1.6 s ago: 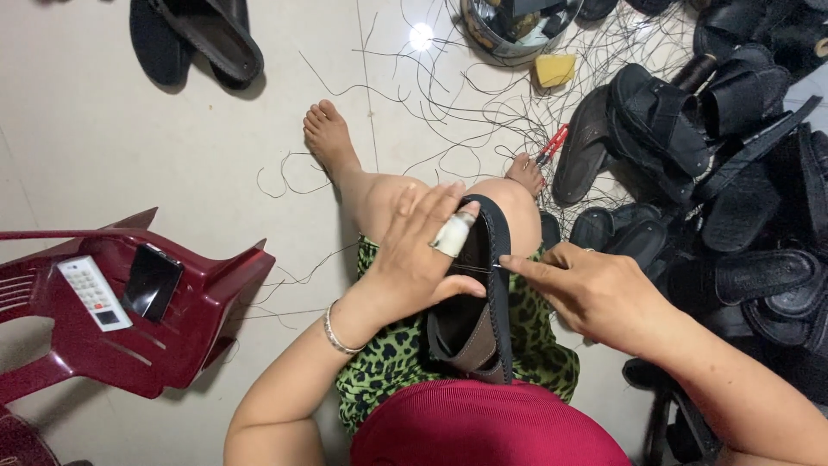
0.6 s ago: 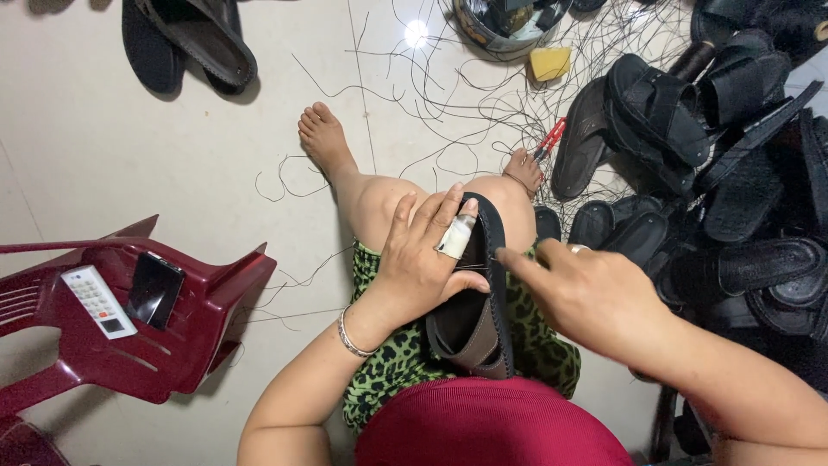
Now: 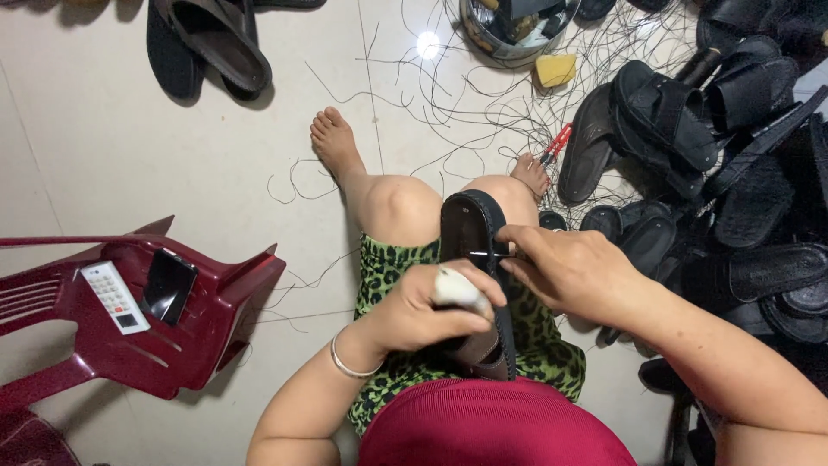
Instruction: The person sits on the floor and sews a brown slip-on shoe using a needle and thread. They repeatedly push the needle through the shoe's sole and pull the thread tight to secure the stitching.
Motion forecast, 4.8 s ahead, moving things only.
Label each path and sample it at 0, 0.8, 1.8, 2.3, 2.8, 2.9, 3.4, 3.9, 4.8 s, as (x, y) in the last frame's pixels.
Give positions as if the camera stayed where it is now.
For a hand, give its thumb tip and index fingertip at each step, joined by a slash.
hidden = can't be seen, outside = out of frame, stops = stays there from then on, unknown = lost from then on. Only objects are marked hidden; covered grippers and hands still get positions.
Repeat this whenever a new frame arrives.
brown slip-on sandal with black sole: (476, 274) (481, 282) (476, 280) (476, 280) (476, 280) (484, 278) (483, 272) (510, 289) (518, 298)
sewing awl needle: (499, 255) (523, 258) hidden hidden hidden hidden hidden hidden (544, 297)
black stitching thread: (474, 263) (492, 255) (467, 241) (422, 222) (455, 234) (418, 219) (453, 242) (504, 275) (517, 293)
left hand: (495, 316)/(499, 287) (485, 242)/(473, 252) (385, 220)/(431, 202) (300, 130)/(340, 143) (295, 215)/(299, 222) (269, 226)/(262, 223) (481, 316)/(450, 323) (482, 316)/(463, 283) (531, 325)/(529, 230)
right hand: (512, 261)/(504, 233) (536, 260)/(533, 287) (529, 241)/(524, 224) (545, 200)/(538, 245) (501, 193)/(501, 166) (480, 208)/(490, 162) (487, 219)/(487, 174) (616, 267)/(635, 212) (565, 314)/(552, 297)

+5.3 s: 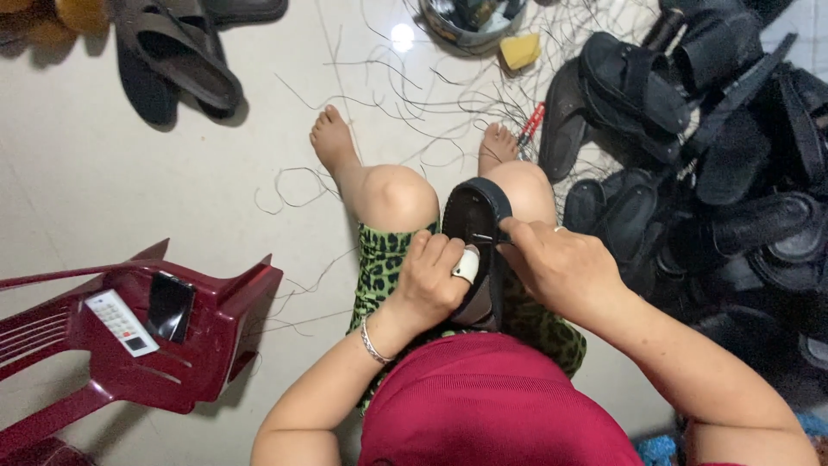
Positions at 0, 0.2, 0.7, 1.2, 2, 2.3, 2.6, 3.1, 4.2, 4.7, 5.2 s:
sewing awl needle: (497, 239) (494, 247) (507, 263) hidden hidden hidden hidden hidden (503, 253) (505, 260) (564, 251)
black stitching thread: (476, 243) (475, 251) (492, 273) (520, 265) (552, 254) (419, 211) (431, 228) (458, 252) (486, 254) (488, 270) (465, 261)
left hand: (477, 253)/(467, 263) (486, 288)/(471, 297) (479, 270)/(480, 245) (487, 243)/(462, 261) (442, 302)/(444, 310) (291, 150)/(332, 127) (302, 144)/(340, 155) (247, 196)/(257, 212) (491, 267)/(476, 235) (467, 254)/(467, 243) (390, 218)/(381, 203)
right hand: (508, 250)/(505, 226) (503, 255)/(500, 235) (540, 283)/(522, 263) (548, 286)/(549, 314) outside/(812, 169) (540, 290)/(527, 291) (571, 210)/(565, 248) (569, 267)/(556, 217) (510, 256)/(508, 232) (515, 269)/(507, 237) (585, 265)/(563, 237)

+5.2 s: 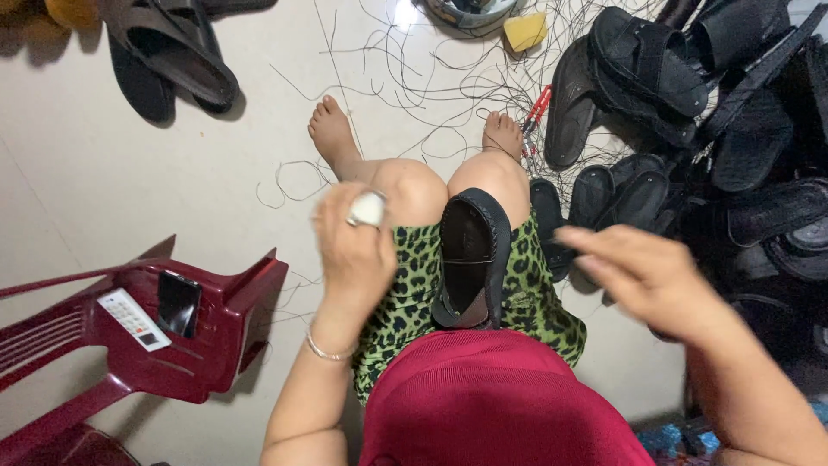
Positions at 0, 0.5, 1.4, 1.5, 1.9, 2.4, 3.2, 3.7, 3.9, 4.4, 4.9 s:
sewing awl needle: (567, 251) (509, 255) (495, 256) (495, 257) (580, 252) hidden hidden hidden hidden hidden hidden
black stitching thread: (463, 261) (467, 262) (474, 262) (481, 260) (519, 256) (495, 264) (467, 254) (502, 390) (496, 349) (467, 245) (465, 241)
left hand: (386, 217)/(377, 201) (486, 267)/(464, 276) (466, 256)/(472, 247) (472, 257)/(475, 246) (476, 257)/(467, 253) (474, 233)/(456, 254) (371, 248)/(377, 244) (478, 259)/(462, 235) (497, 288)/(479, 259) (441, 259)/(434, 255) (398, 253)/(422, 258)
right hand: (588, 265)/(566, 236) (537, 266)/(509, 252) (506, 263)/(497, 238) (508, 267)/(497, 245) (576, 266)/(557, 234) (498, 293)/(499, 307) (553, 331)/(552, 329) (592, 310)/(579, 291) (505, 278)/(512, 268) (518, 332)/(512, 328) (533, 257)/(530, 215)

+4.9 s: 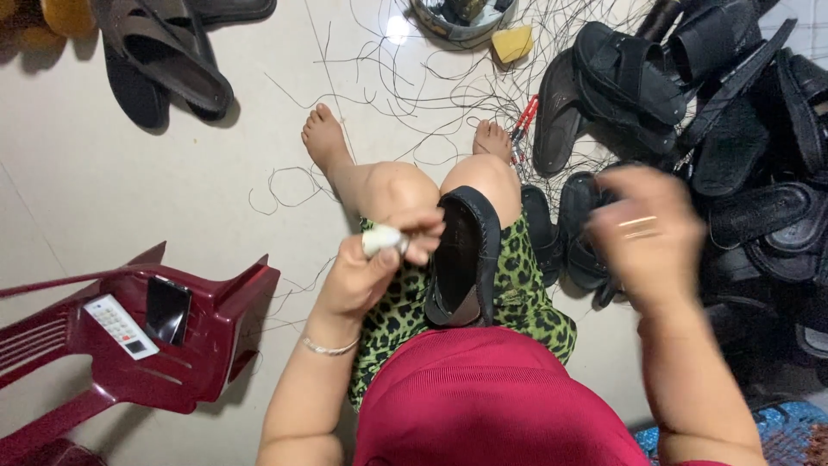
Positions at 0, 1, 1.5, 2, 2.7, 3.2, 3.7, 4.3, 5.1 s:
sewing awl needle: hidden (581, 224) (501, 258) (500, 255) (495, 259) (578, 260) (518, 283) (537, 277) (568, 268)
black stitching thread: (458, 242) (456, 254) (456, 251) (475, 255) (479, 267) (478, 259) (458, 261) (463, 254) (419, 202)
left hand: (393, 252)/(417, 257) (326, 236)/(338, 233) (461, 258)/(429, 189) (492, 278)/(476, 195) (472, 270)/(474, 260) (463, 252)/(465, 243) (445, 230)/(435, 249) (414, 239)/(435, 247) (498, 278)/(493, 245)
right hand: (524, 258)/(520, 217) (556, 252)/(552, 192) (530, 270)/(502, 254) (528, 266)/(509, 252) (508, 263)/(502, 238) (580, 270)/(551, 238) (524, 283)/(493, 277) (617, 178)/(629, 153) (526, 257)/(513, 246)

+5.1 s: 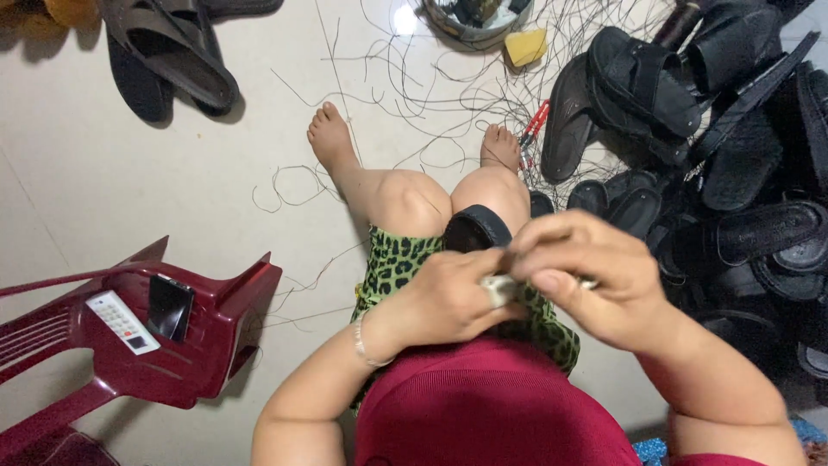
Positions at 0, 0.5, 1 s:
brown slip-on sandal with black sole: (475, 238) (475, 238) (475, 267)
sewing awl needle: (580, 281) (506, 261) (529, 255)
black stitching thread: (424, 207) (460, 255) (394, 216)
left hand: (504, 286)/(501, 252) (390, 226)/(369, 193) (501, 280)/(478, 204)
right hand: (536, 268)/(522, 256) (538, 281)/(506, 254) (569, 275)/(515, 248)

